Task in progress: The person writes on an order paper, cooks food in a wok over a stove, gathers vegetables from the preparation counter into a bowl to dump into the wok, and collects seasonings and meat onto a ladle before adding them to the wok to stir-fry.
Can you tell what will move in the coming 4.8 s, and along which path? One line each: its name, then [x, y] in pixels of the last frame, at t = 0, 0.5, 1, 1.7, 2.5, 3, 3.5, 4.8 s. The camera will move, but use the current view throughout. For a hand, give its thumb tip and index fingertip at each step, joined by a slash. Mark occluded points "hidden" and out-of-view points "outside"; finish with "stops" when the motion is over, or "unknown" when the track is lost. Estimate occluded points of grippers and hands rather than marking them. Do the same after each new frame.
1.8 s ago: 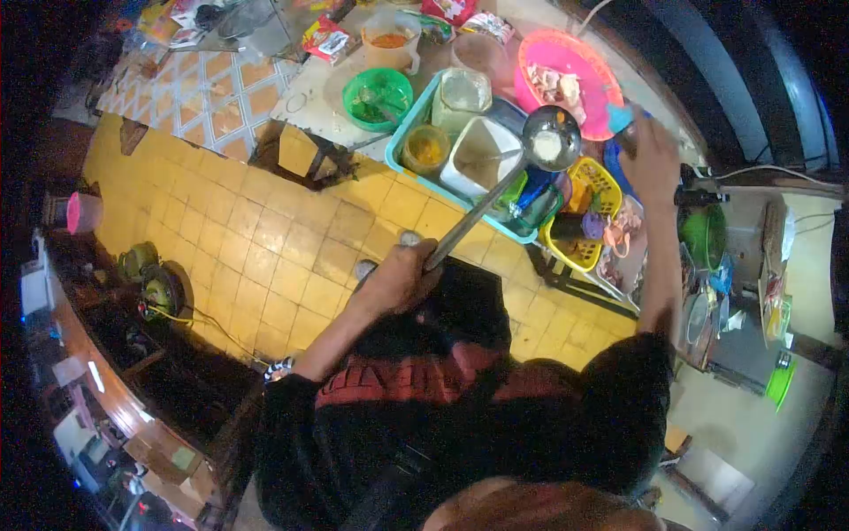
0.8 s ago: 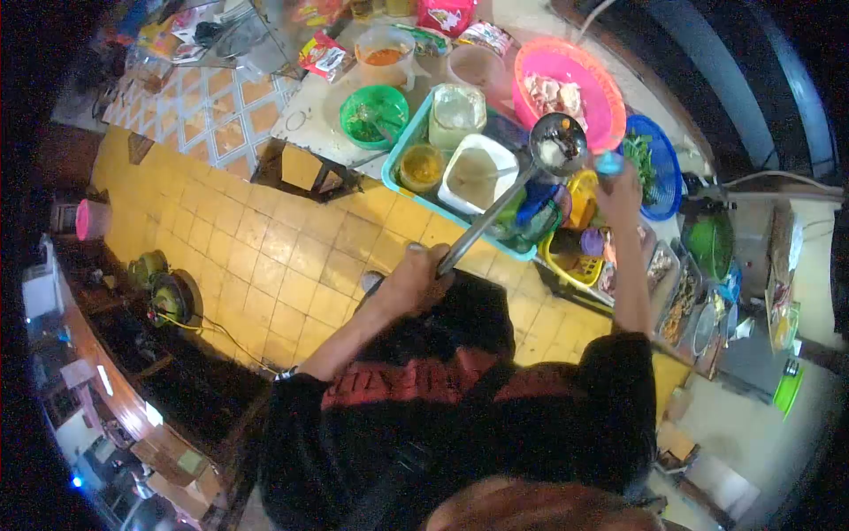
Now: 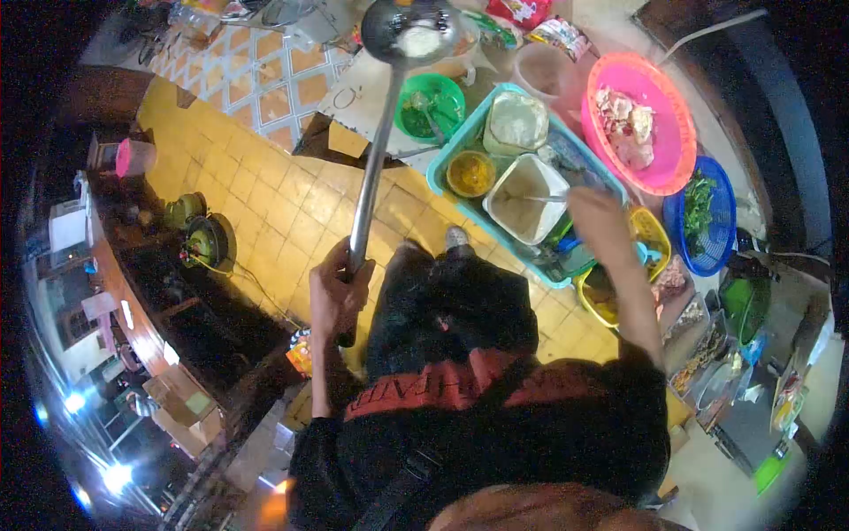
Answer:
long metal ladle: [379, 149] [385, 137] [383, 124] [396, 151] [366, 147] [303, 119] [332, 122] [350, 126]
small metal spoon: [541, 199] [532, 192] [527, 163] [519, 120] hidden hidden hidden [435, 18]
left hand: [372, 260]/[365, 245] [355, 240]/[351, 225] [331, 223]/[330, 205] [341, 249]/[339, 229] [303, 241]/[310, 220] [274, 212]/[276, 200] [299, 208]/[302, 197] [310, 216]/[311, 205]
right hand: [584, 207]/[577, 195] [557, 204]/[558, 206] [526, 124]/[526, 118] [564, 129]/[560, 126] [526, 108]/[522, 97] [458, 28]/[459, 29] [462, 41]/[467, 43] [478, 33]/[477, 32]

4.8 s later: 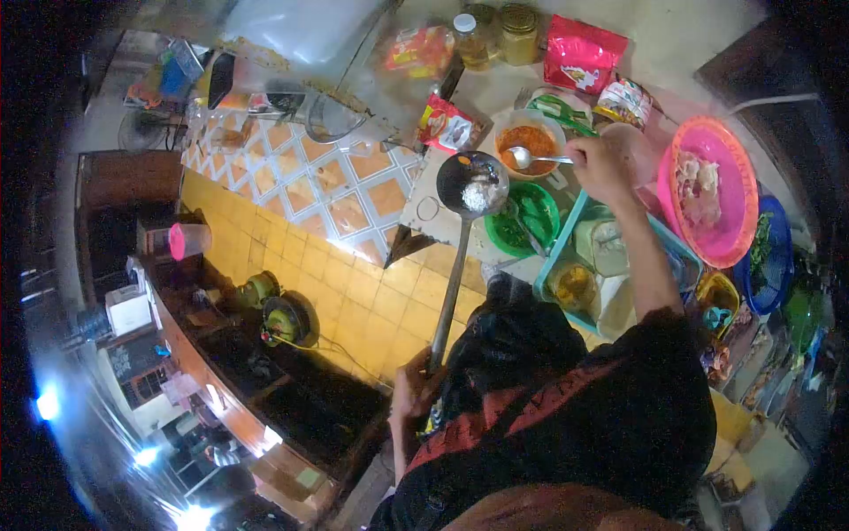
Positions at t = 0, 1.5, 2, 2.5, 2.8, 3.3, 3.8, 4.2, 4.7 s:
long metal ladle: [458, 265] [496, 373] [648, 391] [720, 394] [726, 399] [717, 402] [720, 401] [721, 401] [722, 408]
small metal spoon: [539, 158] [661, 368] hidden hidden hidden hidden hidden hidden hidden
left hand: [444, 367]/[439, 351] [475, 438]/[472, 429] [592, 453]/[591, 447] [682, 452]/[682, 442] [690, 451]/[695, 437] [683, 453]/[685, 438] [687, 450]/[689, 436] [687, 446]/[692, 431] [688, 449]/[694, 438]
right hand: [571, 150]/[568, 147] [653, 370]/[662, 356] [734, 385]/[744, 384] [728, 355]/[735, 342] [727, 359]/[733, 347] [747, 342]/[762, 340] [741, 343]/[743, 335] [748, 358]/[750, 353] [763, 363]/[766, 356]

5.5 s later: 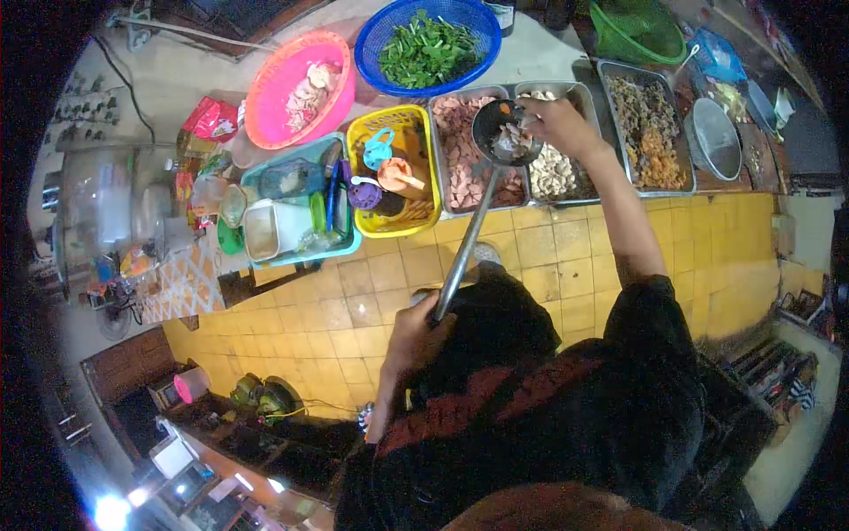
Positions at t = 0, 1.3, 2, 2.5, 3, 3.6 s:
long metal ladle: [478, 219] [320, 473] outside outside outside outside
handful of chopped meat pieces: [511, 138] [275, 478] outside hidden hidden hidden
left hand: [452, 315]/[447, 296] [356, 480]/[353, 471] [423, 520]/[428, 514] [478, 402]/[477, 397] [492, 417]/[491, 411] [466, 418]/[467, 410]
right hand: [531, 120]/[522, 102] [333, 454]/[332, 447] outside/[406, 530] outside outside outside

